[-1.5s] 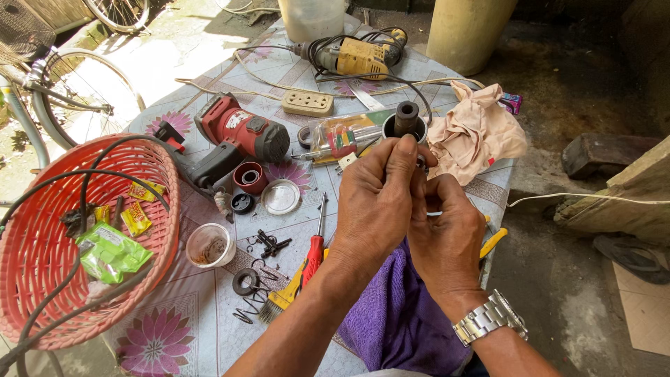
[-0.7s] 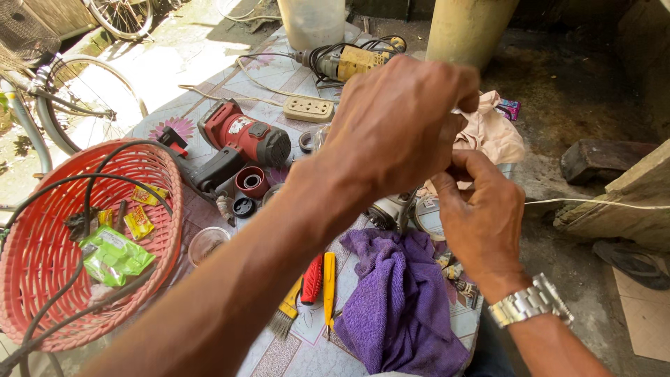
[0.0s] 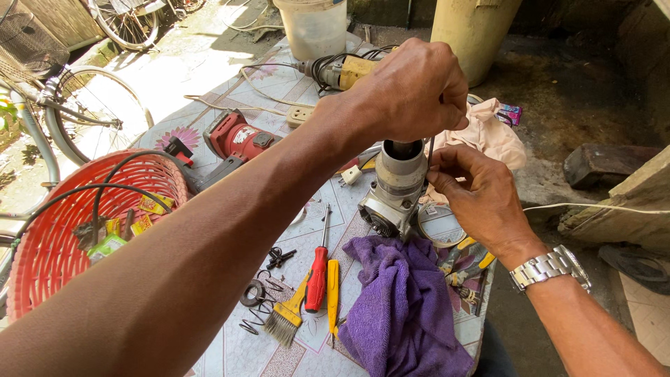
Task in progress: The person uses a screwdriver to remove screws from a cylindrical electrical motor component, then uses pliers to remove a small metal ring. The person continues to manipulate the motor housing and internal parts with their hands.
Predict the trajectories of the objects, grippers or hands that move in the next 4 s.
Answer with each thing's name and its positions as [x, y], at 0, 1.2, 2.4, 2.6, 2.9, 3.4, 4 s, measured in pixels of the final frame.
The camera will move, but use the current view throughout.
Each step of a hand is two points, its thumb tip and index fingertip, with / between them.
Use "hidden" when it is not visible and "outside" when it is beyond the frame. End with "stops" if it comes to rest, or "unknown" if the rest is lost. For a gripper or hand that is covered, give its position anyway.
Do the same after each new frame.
left hand: [458, 121]/[455, 111] [470, 130]/[448, 115] [454, 136]/[413, 104] [476, 124]/[431, 95] [430, 111]/[429, 95] [436, 117]/[426, 100] [451, 126]/[446, 129]

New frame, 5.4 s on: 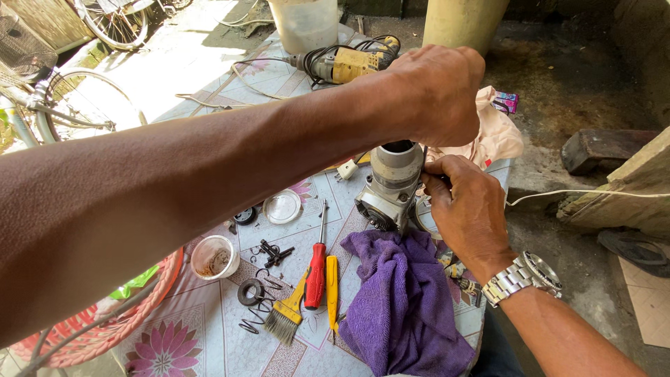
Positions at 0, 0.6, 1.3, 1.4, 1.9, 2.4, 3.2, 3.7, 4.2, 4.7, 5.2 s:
gray cylindrical metal gear housing with black shaft: [394, 181] [394, 181] [394, 178] [392, 176] [390, 176] [377, 193] [372, 199] [374, 197] [374, 195] [377, 193] [380, 189]
silver L-shaped hex key: [425, 154] [428, 155] [410, 71] [390, 78] [367, 118] [356, 137] [351, 148] [353, 152] [356, 156] hidden hidden
left hand: [450, 116]/[453, 91] [448, 148]/[433, 138] [432, 22]/[398, 42] [410, 30]/[384, 54] [379, 70]/[359, 94] [366, 97]/[339, 128] [355, 103]/[339, 133] [351, 135]/[344, 166] [361, 120]/[345, 130] [363, 126]/[370, 141] [381, 107]/[376, 132]
right hand: [427, 175]/[428, 169] [425, 179]/[428, 174] [397, 206]/[422, 160] [386, 208]/[413, 155] [366, 195]/[400, 157] [357, 212]/[383, 169] [354, 217]/[375, 173] [356, 213]/[378, 173] [357, 214]/[378, 171] [357, 209]/[383, 168] [359, 208]/[387, 167]

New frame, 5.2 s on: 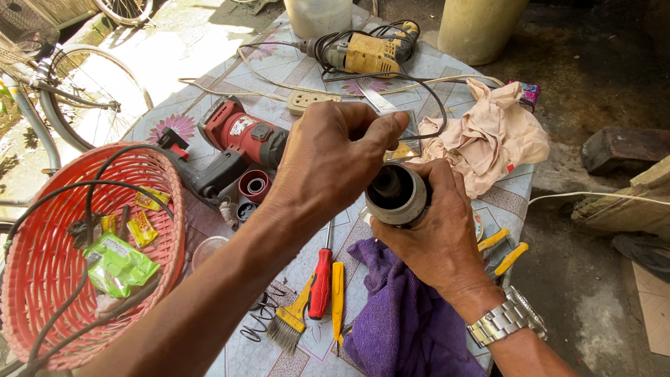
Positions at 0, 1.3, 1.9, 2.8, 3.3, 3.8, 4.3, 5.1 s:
gray cylindrical metal gear housing with black shaft: [397, 199] [415, 182] stops
silver L-shaped hex key: hidden [409, 114] [419, 107] [409, 93] [416, 92] [422, 91] [425, 94] [430, 98]
left hand: [407, 112]/[397, 137] [389, 83]/[417, 111] [416, 81]/[419, 109] [421, 92]/[408, 75] [419, 90]/[413, 90] [433, 95]/[420, 92] [429, 87]/[418, 92] [428, 88]/[435, 103]
right hand: [373, 218]/[406, 175] [392, 202]/[425, 167] [390, 201]/[425, 166] [390, 199]/[426, 166] [390, 206]/[423, 169] [394, 222]/[429, 163] [394, 220]/[429, 163] [394, 214]/[429, 161]

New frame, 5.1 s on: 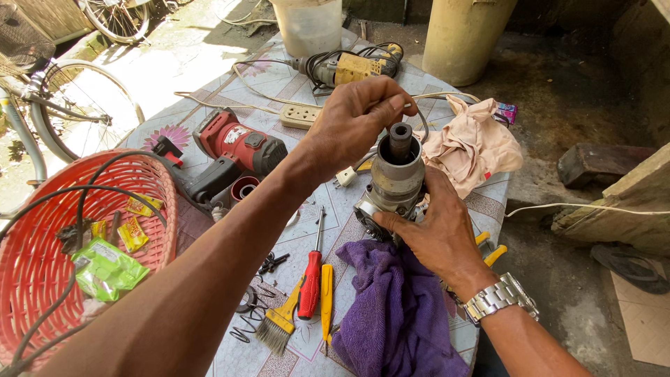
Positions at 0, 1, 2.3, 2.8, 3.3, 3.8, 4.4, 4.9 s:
gray cylindrical metal gear housing with black shaft: [395, 185] [393, 184] [420, 152] [405, 179] [405, 182] stops
silver L-shaped hex key: [406, 107] hidden [333, 198] [373, 183] [374, 191] [372, 210] [369, 234] [345, 179]
left hand: [404, 98]/[412, 112] [404, 99]/[405, 102] [345, 138]/[356, 145] [364, 183]/[373, 192] [364, 193]/[370, 199] [367, 193]/[375, 201] [374, 204]/[383, 225] [324, 167]/[337, 171]
right hand: [377, 214]/[408, 165] [379, 214]/[403, 167] [411, 182]/[409, 148] [392, 215]/[395, 167] [390, 215]/[400, 161] [390, 216]/[399, 163] [386, 215]/[400, 165] [388, 216]/[405, 157]

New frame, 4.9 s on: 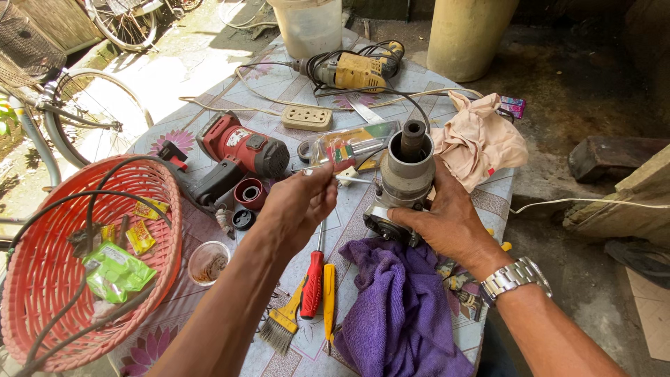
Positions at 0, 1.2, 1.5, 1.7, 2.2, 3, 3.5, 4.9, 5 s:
silver L-shaped hex key: [348, 178] [350, 186] [342, 195] [352, 193] [374, 209] [384, 225] [394, 222] [373, 224] [371, 208]
left hand: [327, 166]/[340, 170] [326, 182]/[327, 186] [326, 194]/[327, 201] [337, 200]/[336, 219] [375, 225]/[378, 233] [388, 221]/[391, 233] [395, 216]/[404, 226] [377, 218]/[376, 234] [371, 217]/[365, 234]
right hand: [391, 214]/[408, 154] [390, 213]/[401, 162] [387, 215]/[400, 164] [388, 214]/[400, 162] [387, 215]/[399, 166] [388, 215]/[403, 163] stops

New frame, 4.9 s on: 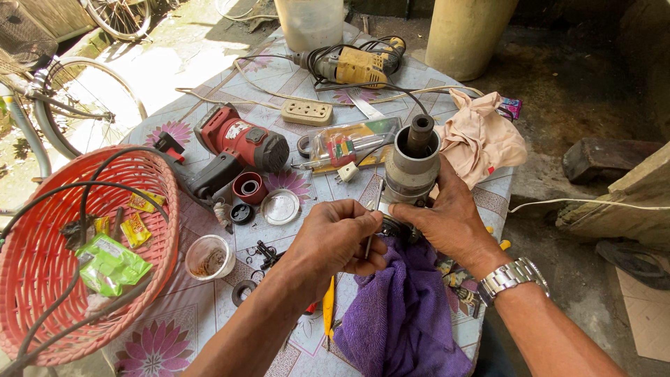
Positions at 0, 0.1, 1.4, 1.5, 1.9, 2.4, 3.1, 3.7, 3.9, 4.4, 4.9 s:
silver L-shaped hex key: [374, 220] [372, 204] [357, 128] [360, 134] [375, 219] [428, 243] [437, 199] [429, 197] [428, 225] [370, 197] [377, 195]
left hand: [377, 214]/[376, 230] [371, 214]/[364, 230] [352, 89]/[355, 107] [337, 102]/[342, 117] [352, 238]/[352, 236] [384, 239]/[386, 246] [399, 214]/[385, 165] [392, 212]/[388, 182] [391, 212]/[376, 181] [379, 222]/[388, 198] [383, 218]/[379, 196]
right hand: [391, 210]/[406, 157] [390, 210]/[407, 157] [391, 214]/[410, 158] [390, 214]/[411, 158] [410, 216]/[398, 228] [423, 224]/[412, 225] [446, 213]/[448, 205] [453, 215]/[452, 208] [420, 221]/[427, 234] [392, 190]/[387, 191] [378, 194]/[383, 193]

